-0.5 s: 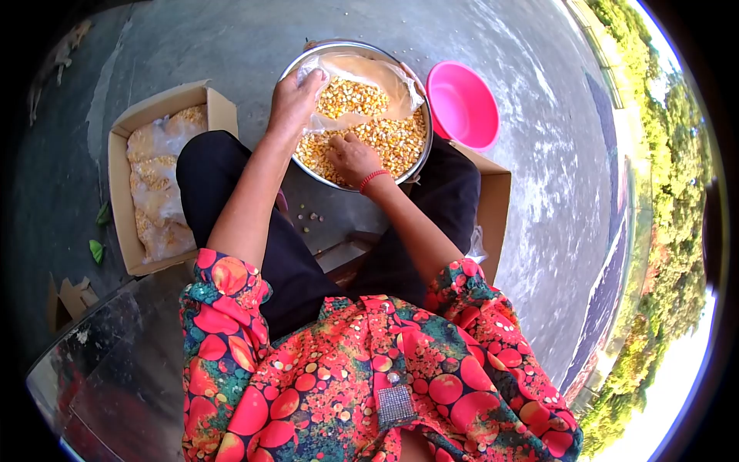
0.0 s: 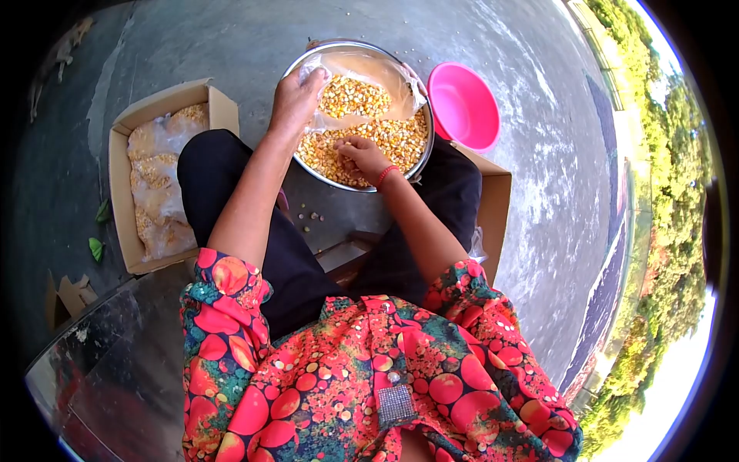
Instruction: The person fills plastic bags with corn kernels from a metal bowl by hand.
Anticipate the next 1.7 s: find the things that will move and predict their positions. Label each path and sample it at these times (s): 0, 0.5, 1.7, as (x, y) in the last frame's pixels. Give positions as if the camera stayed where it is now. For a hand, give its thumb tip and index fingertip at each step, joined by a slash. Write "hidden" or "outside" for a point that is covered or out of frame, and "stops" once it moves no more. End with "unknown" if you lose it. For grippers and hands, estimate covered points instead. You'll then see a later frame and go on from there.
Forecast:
handful of corn kernels: (348, 151) (373, 148) (375, 101)
right hand: (338, 148)/(338, 150) (373, 128)/(366, 133) (376, 81)/(364, 81)

